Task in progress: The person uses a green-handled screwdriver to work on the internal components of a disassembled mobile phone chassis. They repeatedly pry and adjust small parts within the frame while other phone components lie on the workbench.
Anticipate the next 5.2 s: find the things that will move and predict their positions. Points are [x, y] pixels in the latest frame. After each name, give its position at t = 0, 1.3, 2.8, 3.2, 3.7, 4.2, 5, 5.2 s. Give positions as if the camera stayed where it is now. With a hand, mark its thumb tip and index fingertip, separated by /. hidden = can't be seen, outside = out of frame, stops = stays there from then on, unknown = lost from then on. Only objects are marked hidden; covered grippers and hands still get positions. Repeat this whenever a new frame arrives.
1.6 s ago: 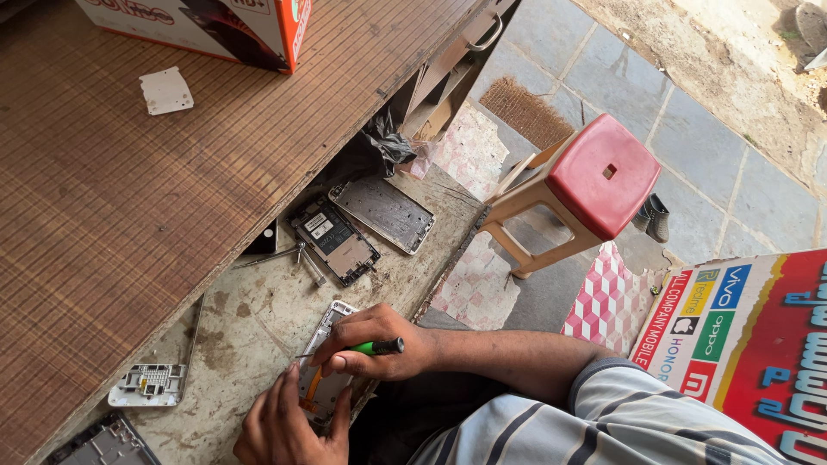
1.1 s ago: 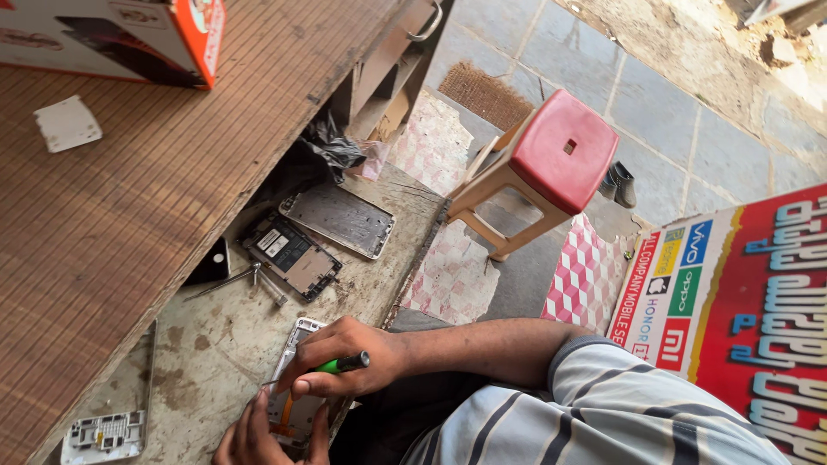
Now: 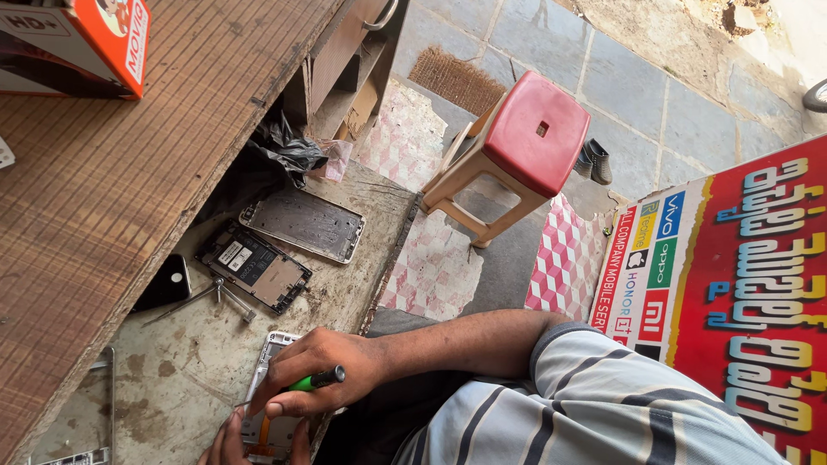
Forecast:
green-handled screwdriver: [305, 382] [306, 383] [308, 381] [312, 372] [306, 357] [299, 348] [281, 351] [278, 347]
phone chassis with orange flex cable: [271, 400] [279, 402] [281, 402] [282, 403] [290, 401] [292, 397] [287, 408] [287, 406]
left hand: [301, 426]/[237, 414] [303, 437]/[242, 414] [303, 433]/[245, 414] [306, 432]/[246, 411] [317, 423]/[244, 413] [318, 416]/[249, 411] [312, 426]/[244, 414] [309, 429]/[247, 417]
right hand: [283, 413]/[262, 410] [282, 414]/[263, 411] [280, 408]/[259, 406] [283, 393]/[257, 375] [281, 389]/[265, 376] [288, 389]/[258, 332] [279, 390]/[269, 307] [278, 389]/[267, 301]

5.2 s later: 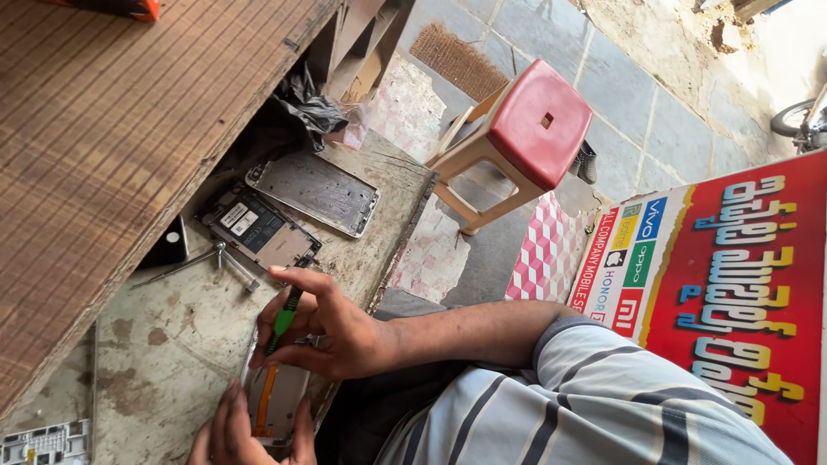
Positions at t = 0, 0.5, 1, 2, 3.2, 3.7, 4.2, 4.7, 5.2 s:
green-handled screwdriver: [283, 320] [286, 347] [279, 360] [327, 301] [314, 320] [323, 304] [321, 301] stops
phone chassis with orange flex cable: [277, 382] [272, 383] [275, 385] [290, 371] stops
left hand: [299, 407]/[235, 391] [295, 408]/[233, 391] [301, 402]/[235, 395] [322, 396]/[240, 386] [325, 397]/[255, 381] [321, 396]/[253, 382] [323, 396]/[254, 381] [324, 396]/[254, 382] [323, 396]/[247, 383]
right hand: [278, 365]/[276, 271] [282, 379]/[282, 307] [284, 378]/[274, 340] [319, 319]/[330, 264] [312, 337]/[299, 306] [318, 325]/[310, 290] [316, 321]/[312, 285] [317, 321]/[310, 288] [314, 320]/[312, 275]

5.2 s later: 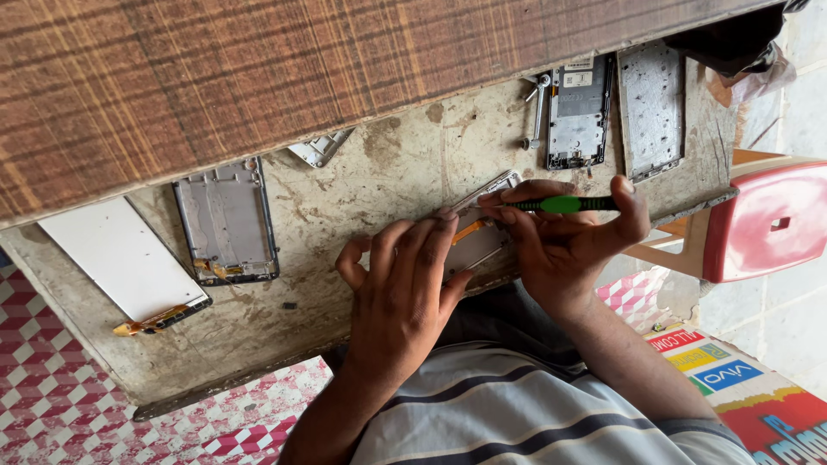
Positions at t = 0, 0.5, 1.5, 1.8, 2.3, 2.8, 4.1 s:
green-handled screwdriver: [558, 204] [560, 203] [528, 203] [495, 207] [502, 186] [497, 204] [492, 199]
phone chassis with orange flex cable: [474, 230] [474, 232] [453, 237] [430, 226] [406, 209] [423, 216] [423, 219]
left hand: [466, 275]/[448, 215] [465, 275]/[447, 214] [450, 265]/[430, 213] [429, 256]/[404, 202] [401, 241]/[386, 184] [418, 247]/[399, 195] [416, 253]/[407, 200]
right hand: [516, 212]/[600, 186] [518, 210]/[605, 184] [481, 213]/[570, 184] [461, 219]/[522, 188] [463, 204]/[538, 153] [462, 214]/[528, 186] [456, 213]/[520, 180]

